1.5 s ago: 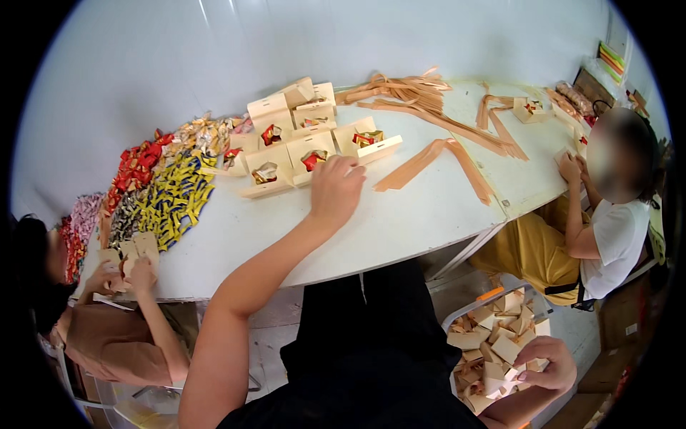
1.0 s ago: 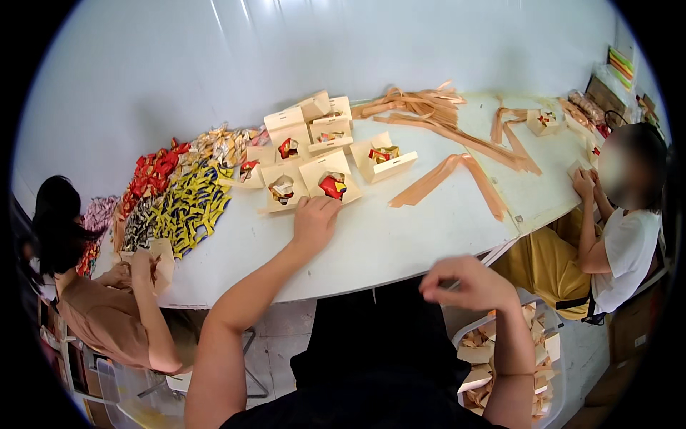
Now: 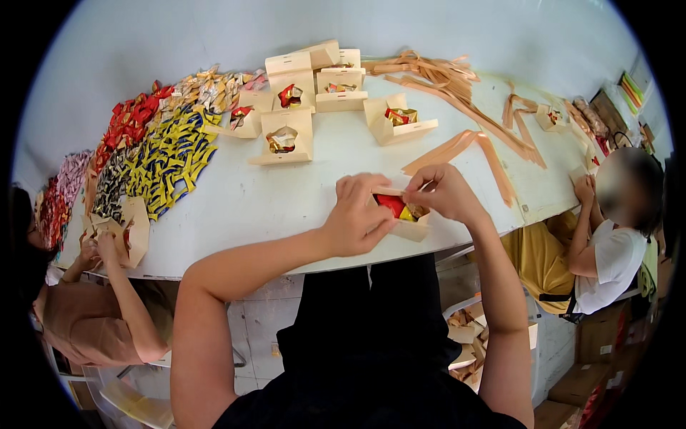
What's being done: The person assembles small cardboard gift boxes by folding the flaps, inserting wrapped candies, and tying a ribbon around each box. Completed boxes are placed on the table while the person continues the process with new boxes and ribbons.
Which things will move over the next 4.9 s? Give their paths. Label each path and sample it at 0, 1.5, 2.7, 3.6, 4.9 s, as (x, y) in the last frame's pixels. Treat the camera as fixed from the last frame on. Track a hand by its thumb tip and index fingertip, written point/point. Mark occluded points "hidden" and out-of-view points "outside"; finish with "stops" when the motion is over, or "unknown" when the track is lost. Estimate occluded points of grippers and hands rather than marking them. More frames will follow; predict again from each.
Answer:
cream cardboard gift box with candies: (401, 212) (396, 204) (397, 209) (391, 194) (393, 199)
peach satin ribbon: hidden (431, 162) (478, 130) (420, 169) (378, 196)
left hand: (391, 221)/(388, 218) (390, 203)/(392, 190) (392, 212)/(391, 194) (383, 203)/(383, 184) (363, 213)/(351, 218)
right hand: (408, 194)/(412, 196) (419, 166)/(418, 161) (478, 121)/(475, 120) (393, 198)/(392, 210) (389, 205)/(402, 207)

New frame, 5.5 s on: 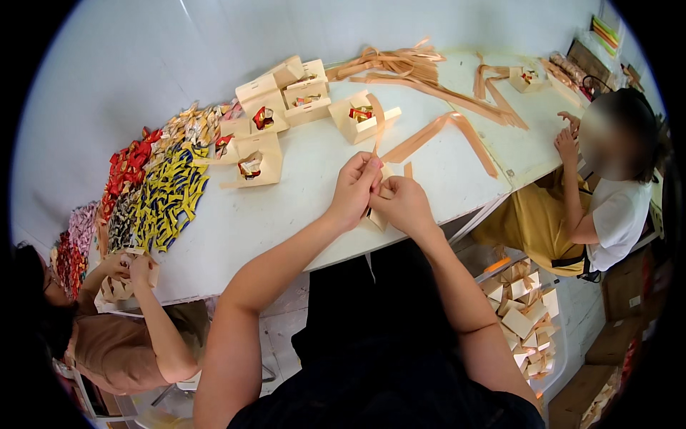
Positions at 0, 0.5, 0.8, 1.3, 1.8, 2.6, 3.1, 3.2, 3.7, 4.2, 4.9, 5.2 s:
cream cardboard gift box with candies: (377, 206) (379, 207) (380, 209) (377, 210) (392, 204) (389, 207) (387, 200) (386, 197) (381, 185) (389, 183) (393, 178) (374, 197)
peach satin ribbon: (377, 159) (363, 155) (373, 165) (380, 168) (388, 183) (385, 184) (384, 176) (383, 173) (380, 171) (392, 172) (397, 184) (381, 181)
left hand: (374, 159)/(381, 169) (378, 167)/(390, 176) (384, 168)/(393, 178) (379, 164)/(395, 176) (393, 182)/(396, 180) (388, 182)/(391, 180) (368, 170)/(387, 173) (370, 170)/(384, 174) (345, 160)/(360, 164) (357, 163)/(344, 176) (391, 193)/(393, 196) (373, 168)/(379, 165)
right hand: (368, 197)/(384, 201) (379, 111)/(374, 127) (384, 151)/(389, 164) (398, 173)/(397, 170) (392, 186)/(394, 182) (393, 177)/(388, 182) (400, 161)/(398, 165) (401, 167)/(398, 167) (428, 166)/(426, 170) (446, 169)/(464, 161) (407, 169)/(410, 168) (388, 186)/(394, 186)

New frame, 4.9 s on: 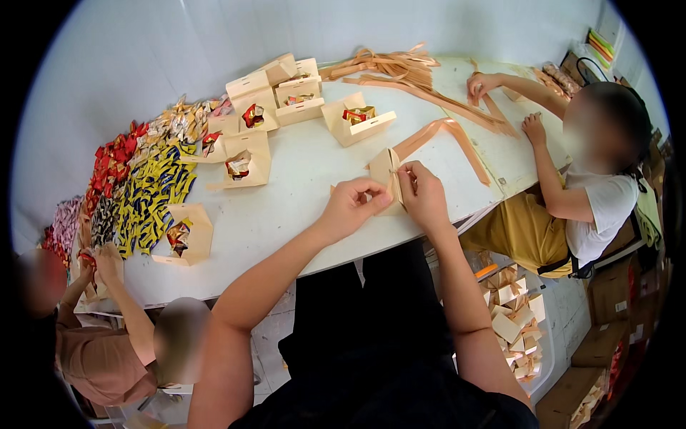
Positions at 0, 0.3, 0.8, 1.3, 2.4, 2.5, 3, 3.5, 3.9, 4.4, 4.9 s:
cream cardboard gift box with candies: (387, 182) (367, 201) (387, 217) (386, 206) (381, 198) (389, 202) (500, 333) hidden hidden hidden hidden
cream cardboard gift box with candies: (243, 162) (243, 162) (243, 162) (243, 162) (243, 162) (243, 162) (243, 162) (241, 161) (289, 191) (377, 222) (376, 222)
peach satin ribbon: (390, 189) (375, 185) (390, 188) (379, 185) (380, 180) (388, 192) hidden hidden hidden hidden hidden
left hand: (385, 197)/(386, 200) (368, 172)/(374, 169) (385, 193)/(380, 185) (374, 179)/(369, 173) (357, 166)/(364, 170) (373, 176)/(379, 182) (327, 171)/(327, 162) (237, 192)/(238, 177) (294, 231)/(303, 220) (361, 255)/(373, 247) (364, 246)/(372, 238)
right hand: (402, 174)/(404, 173) (382, 190)/(387, 191) (389, 159)/(406, 180) (390, 191)/(394, 192) (404, 188)/(403, 192) (421, 202)/(419, 207) (519, 339)/(522, 339) (437, 300)/(438, 293) (409, 243)/(404, 230) (385, 196)/(387, 196) (377, 219)/(389, 204)

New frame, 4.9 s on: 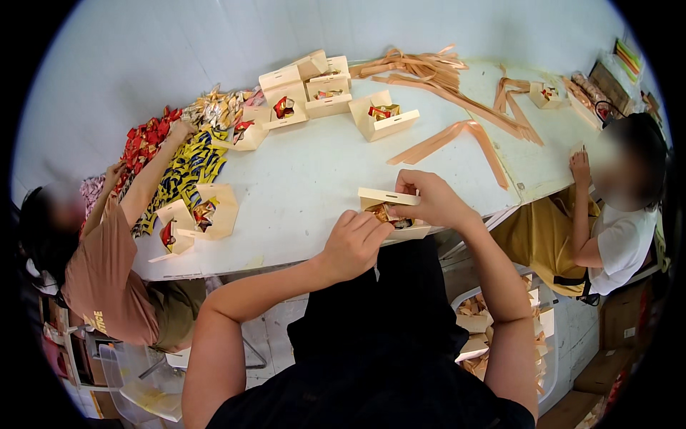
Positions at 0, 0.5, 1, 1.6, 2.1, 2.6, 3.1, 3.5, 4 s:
cream cardboard gift box with candies: (392, 214) (398, 217) (401, 219) (400, 216) (391, 216) (392, 214) (390, 213) (389, 196) (383, 191)
left hand: (379, 236)/(387, 230) (385, 216)/(384, 213) (387, 213)/(389, 209) (388, 215)/(388, 210) (396, 218)/(394, 197) (396, 225)/(397, 198) (396, 220)/(397, 199) (385, 201)/(385, 184) (384, 196)/(380, 181)
right hand: (393, 212)/(407, 199) (404, 205)/(405, 201) (407, 206)/(415, 206) (398, 207)/(397, 198) (401, 216)/(397, 206) (409, 216)/(409, 206) (403, 212)/(401, 205) (408, 153)/(407, 148) (410, 139)/(411, 138)

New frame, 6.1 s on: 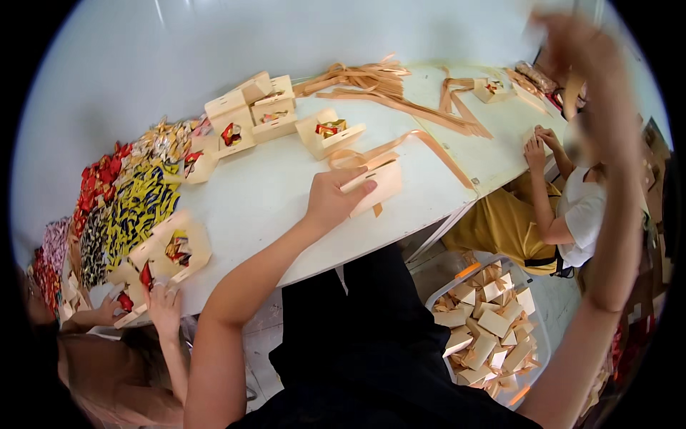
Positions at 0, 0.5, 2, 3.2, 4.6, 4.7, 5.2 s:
cream cardboard gift box with candies: (373, 182) (381, 209) (377, 217) (376, 221) (377, 228) (377, 228) (381, 221)
peach satin ribbon: (572, 91) (394, 221) (359, 204) (384, 201) (388, 214) (387, 212) (384, 198)
left hand: (372, 185)/(365, 170) (377, 216)/(367, 202) (284, 172)/(295, 174) (375, 181)/(380, 184) (378, 189)/(386, 201) (381, 192)/(386, 200) (378, 195)/(383, 191)
right hand: (552, 48)/(540, 53) (392, 215)/(390, 228) (376, 216)/(391, 224) (382, 208)/(388, 219) (381, 207)/(384, 199) (381, 205)/(384, 199) (385, 193)/(383, 200)

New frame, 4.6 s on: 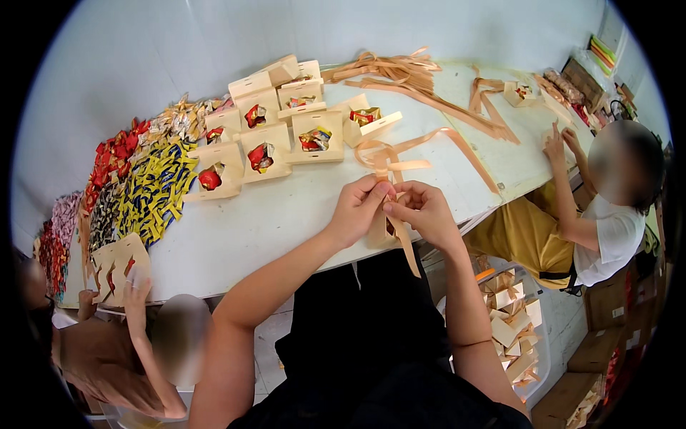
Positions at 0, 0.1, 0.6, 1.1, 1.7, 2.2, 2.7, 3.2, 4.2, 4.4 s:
cream cardboard gift box with candies: (384, 225) (384, 225) (387, 218) (389, 205) (404, 213) (402, 212) (398, 209) (407, 215) stops
peach satin ribbon: (394, 210) (393, 208) (390, 194) (392, 186) (409, 203) (403, 202) (398, 202) (453, 210) hidden hidden
left hand: (385, 184)/(392, 197) (387, 188)/(392, 196) (384, 191)/(389, 187) (353, 168)/(364, 178) (382, 190)/(370, 190) (397, 205)/(389, 208) (377, 207)/(374, 208) (461, 225)/(478, 172) (464, 252)/(480, 232) (462, 250)/(479, 232)
right hand: (388, 203)/(390, 195) (388, 201)/(391, 195) (391, 188)/(389, 195) (440, 180)/(426, 193) (457, 215)/(483, 207) (410, 205)/(414, 202) (411, 203)/(415, 201) (458, 240)/(499, 167) (457, 246)/(486, 205) (454, 246)/(484, 204)

